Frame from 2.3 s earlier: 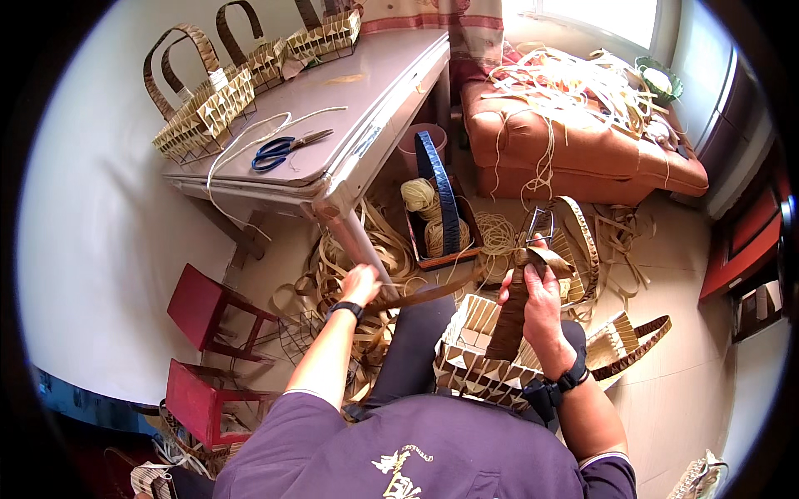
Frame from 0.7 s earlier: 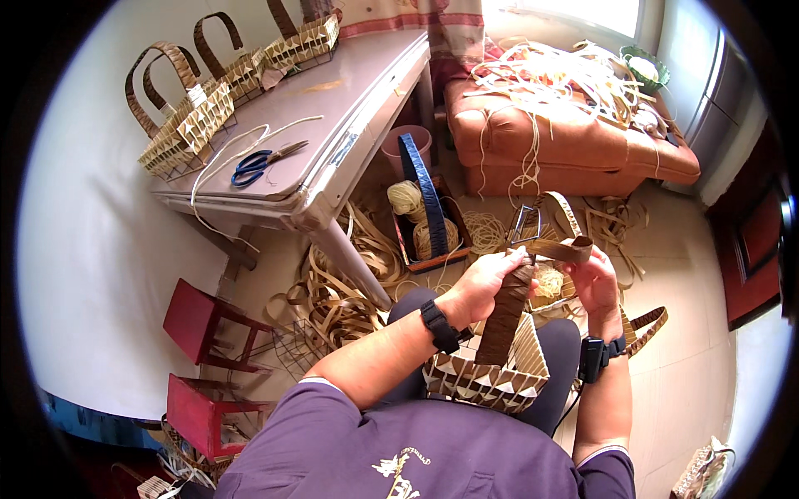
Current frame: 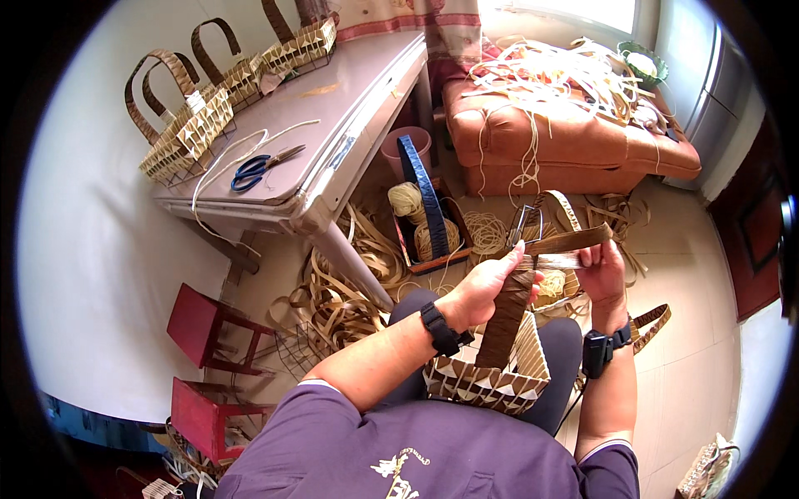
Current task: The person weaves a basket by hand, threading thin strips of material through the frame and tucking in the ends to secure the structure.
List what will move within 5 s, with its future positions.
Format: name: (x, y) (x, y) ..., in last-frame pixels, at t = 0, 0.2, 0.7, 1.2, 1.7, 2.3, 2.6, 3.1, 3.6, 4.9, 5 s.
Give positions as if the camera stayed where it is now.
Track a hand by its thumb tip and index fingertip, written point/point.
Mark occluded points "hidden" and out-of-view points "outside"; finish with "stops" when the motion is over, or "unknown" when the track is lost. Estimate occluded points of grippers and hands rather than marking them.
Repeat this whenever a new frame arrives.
long brown weaving strip: (572, 241) (571, 249) (561, 251) (559, 259) (561, 242) (492, 245) (527, 248) (513, 255) (504, 266) (507, 245) (506, 239)
left hand: (526, 254)/(546, 278) (524, 257)/(542, 272) (515, 251)/(541, 263) (524, 252)/(546, 263) (520, 248)/(521, 260) (447, 261)/(438, 268) (524, 248)/(529, 250) (520, 250)/(513, 251) (515, 260)/(503, 271) (503, 276)/(488, 277) (507, 283)/(494, 271)
right hand: (621, 239)/(609, 263) (612, 256)/(602, 247) (618, 235)/(600, 237) (583, 275)/(555, 272) (535, 263)/(537, 260) (540, 268)/(557, 241) (536, 263)/(550, 238) (543, 249)/(526, 254) (531, 265)/(519, 269) (532, 256)/(517, 267) (529, 256)/(517, 272)

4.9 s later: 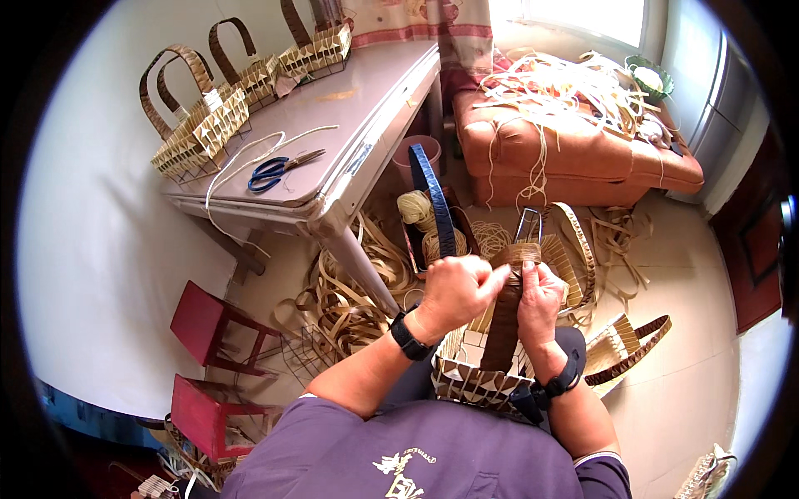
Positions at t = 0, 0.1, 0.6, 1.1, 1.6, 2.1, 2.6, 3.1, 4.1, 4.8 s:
long brown weaving strip: (514, 254) (513, 248) (527, 242) (512, 244) (522, 244) (516, 249) (519, 246) (514, 250) (468, 249) (468, 262)
left hand: (510, 284)/(496, 285) (513, 291)/(501, 279) (536, 272)/(532, 269) (524, 273)/(524, 263) (532, 283)/(540, 266) (535, 288)/(534, 249) (536, 286)/(531, 238) (546, 284)/(539, 241) (548, 288)/(539, 250) (544, 297)/(551, 284)
right hand: (538, 265)/(523, 276) (535, 265)/(524, 280) (535, 277)/(532, 295) (524, 293)/(526, 304) (555, 278)/(542, 261) (559, 298)/(544, 279) (568, 301)/(558, 287) (586, 315)/(578, 307) (583, 329)/(583, 311) (589, 331)/(597, 326)

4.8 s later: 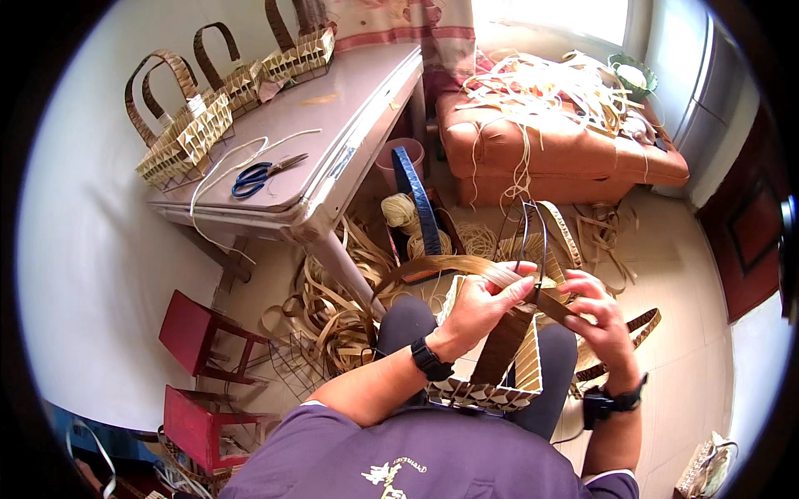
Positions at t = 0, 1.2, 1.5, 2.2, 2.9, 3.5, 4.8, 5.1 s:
long brown weaving strip: (459, 263) (398, 215) (453, 264) (547, 295) (547, 284) (533, 307) (562, 276) (570, 266)
left hand: (537, 296)/(544, 284) (536, 283)/(545, 290) (527, 280)/(532, 284) (534, 289)/(539, 301) (540, 298)/(528, 319) (556, 322)/(532, 308) (540, 286)/(563, 277) (560, 299)/(580, 285)
right hand: (584, 330)/(592, 325) (603, 347)/(594, 342) (592, 357)/(596, 366) (560, 306)/(555, 287) (559, 306)/(562, 316) (556, 308)/(566, 314) (556, 289)/(548, 297) (557, 297)/(546, 308)

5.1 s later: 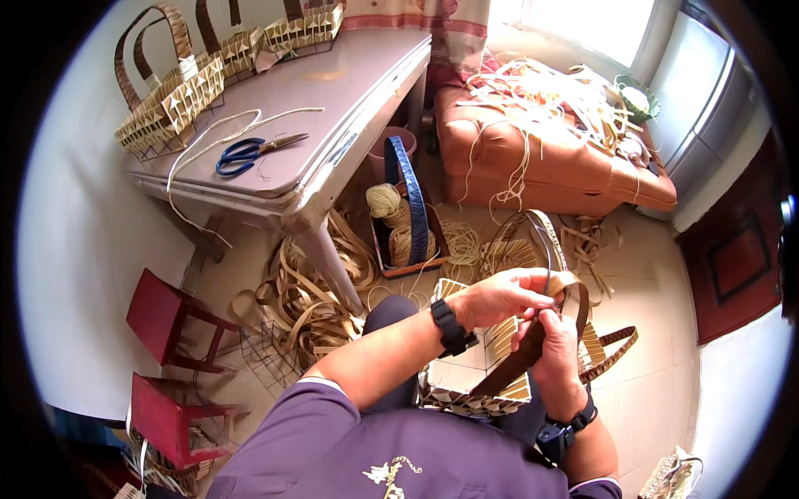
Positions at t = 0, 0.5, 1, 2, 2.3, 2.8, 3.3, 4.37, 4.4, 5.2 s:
woven wire-frame basket with partly wrapped handle: (489, 353) (484, 354) (480, 346) (468, 364) (456, 366) (460, 371) (458, 375) (453, 364) (449, 363) (458, 364)
long brown weaving strip: (569, 282) (569, 291) (478, 259) (425, 332) (384, 320) (384, 344) (418, 358) (397, 332) (395, 336) (555, 379)
left hand: (558, 314)/(576, 301) (541, 323)/(544, 326) (419, 270)/(420, 274) (335, 326)/(332, 316) (475, 348)/(474, 341) (475, 365)/(464, 382) (502, 367)/(491, 368) (494, 358)/(485, 365) (491, 358)/(482, 366) (491, 364)/(483, 373)
right hand: (554, 311)/(541, 321) (545, 322)/(532, 331) (567, 331)/(557, 332) (514, 347)/(506, 356) (506, 355)/(499, 362) (496, 353)/(486, 359) (492, 358)/(484, 358) (511, 351)/(499, 336) (508, 348)/(499, 337) (650, 413)/(638, 415)

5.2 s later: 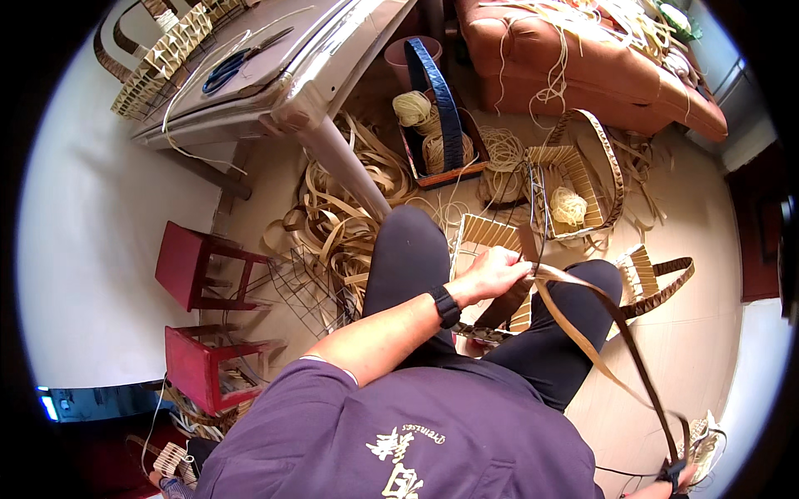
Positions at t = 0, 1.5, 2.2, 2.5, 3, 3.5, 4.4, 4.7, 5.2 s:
long brown weaving strip: (605, 302) (564, 245) (435, 209) (384, 245) (416, 207) (431, 252) (460, 211) (451, 250) (444, 238)
left hand: (535, 279)/(525, 290) (546, 251)/(528, 250) (321, 228)/(316, 235) (236, 287)/(228, 288) (513, 242)/(510, 232) (348, 246)/(344, 242) (546, 275)/(531, 276) (529, 270)/(523, 270) (534, 275)/(533, 275)
right hand: (699, 360)/(687, 361) (540, 264)/(523, 269) (540, 272)/(524, 281) (526, 264)/(510, 276) (542, 266)/(526, 277) (535, 262)/(515, 273) (529, 269)/(515, 267) (538, 261)/(518, 265) (550, 265)/(532, 231)

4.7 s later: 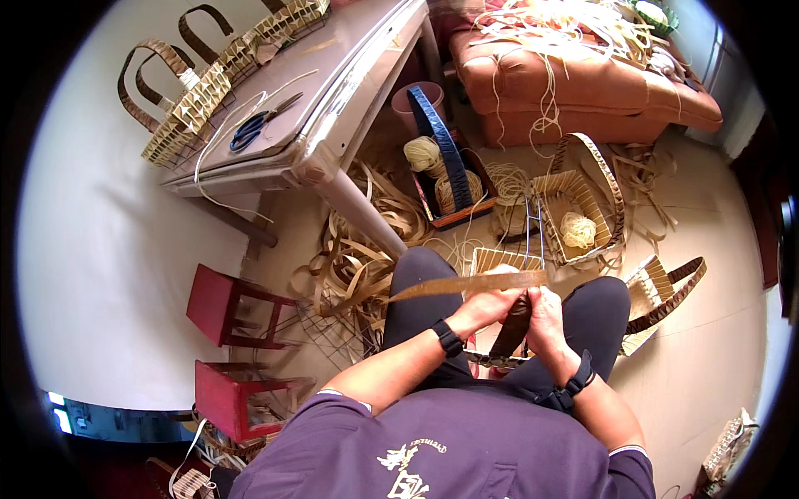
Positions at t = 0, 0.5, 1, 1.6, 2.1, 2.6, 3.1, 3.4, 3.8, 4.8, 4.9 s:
long brown weaving strip: (462, 284) (455, 274) (442, 276) (584, 278) (601, 303) (535, 230) (527, 218) (590, 266) (608, 301) (573, 257) (578, 258)
left hand: (535, 296)/(530, 297) (541, 301)/(542, 301) (543, 301)/(545, 297) (543, 295)/(542, 297) (545, 297)/(541, 308) (544, 300)/(544, 307) (540, 300)/(538, 304) (543, 302)/(540, 311) (548, 299)/(547, 308) (542, 285)/(534, 290) (543, 285)/(536, 290)
right hand: (543, 287)/(526, 293) (555, 289)/(536, 259) (548, 303)/(537, 279) (701, 334)/(696, 327) (690, 310)/(686, 294) (560, 289)/(545, 277) (558, 275)/(553, 280) (702, 313)/(700, 311) (673, 339)/(665, 330) (551, 278)/(552, 269) (549, 280)/(546, 273)

